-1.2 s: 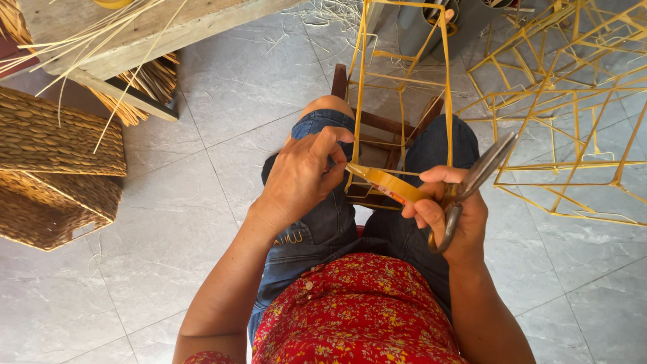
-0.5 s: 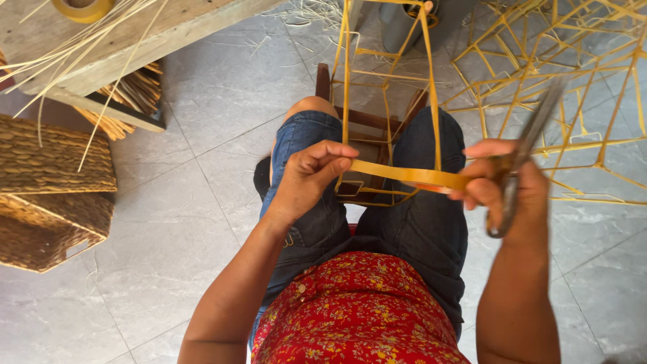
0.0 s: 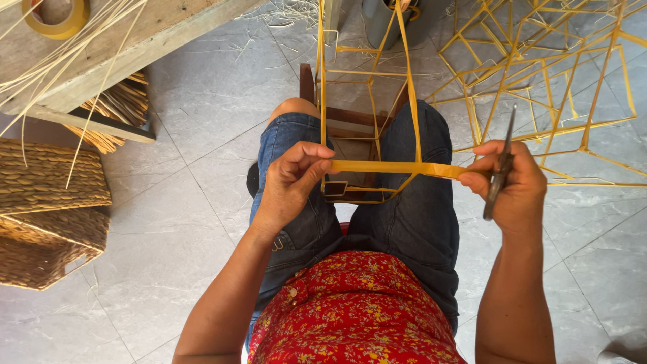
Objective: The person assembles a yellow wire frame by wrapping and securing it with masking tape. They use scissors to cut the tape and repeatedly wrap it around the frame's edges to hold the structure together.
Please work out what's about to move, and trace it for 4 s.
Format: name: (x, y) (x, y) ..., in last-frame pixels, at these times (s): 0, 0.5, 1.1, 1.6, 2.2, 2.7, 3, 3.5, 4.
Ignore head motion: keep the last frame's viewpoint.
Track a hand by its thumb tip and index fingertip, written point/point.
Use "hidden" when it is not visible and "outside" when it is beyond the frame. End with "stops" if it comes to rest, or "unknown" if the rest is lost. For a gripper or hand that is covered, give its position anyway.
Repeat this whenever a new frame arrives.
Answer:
yellow tape roll: (445, 171) (439, 176) (433, 184) (442, 185) (447, 164) (464, 163) (473, 149) (302, 1) (293, 49)
metal scissors: (502, 167) (485, 162) (480, 173) (489, 175) (437, 245) (426, 216) (423, 212) (434, 154) (438, 182)
left hand: (328, 164)/(332, 156) (380, 181)/(400, 154) (411, 182)/(396, 181) (424, 179)/(426, 177) (422, 165)/(431, 154) (430, 167)/(440, 159) (444, 158)/(454, 150) (315, 37)/(307, 32) (306, 60)/(299, 56)
right hand: (459, 176)/(481, 151) (450, 174)/(464, 155) (445, 182)/(456, 165) (450, 185)/(472, 165) (422, 254)/(414, 247) (412, 217)/(403, 218) (412, 212)/(400, 218) (409, 162)/(420, 157) (407, 190)/(431, 151)

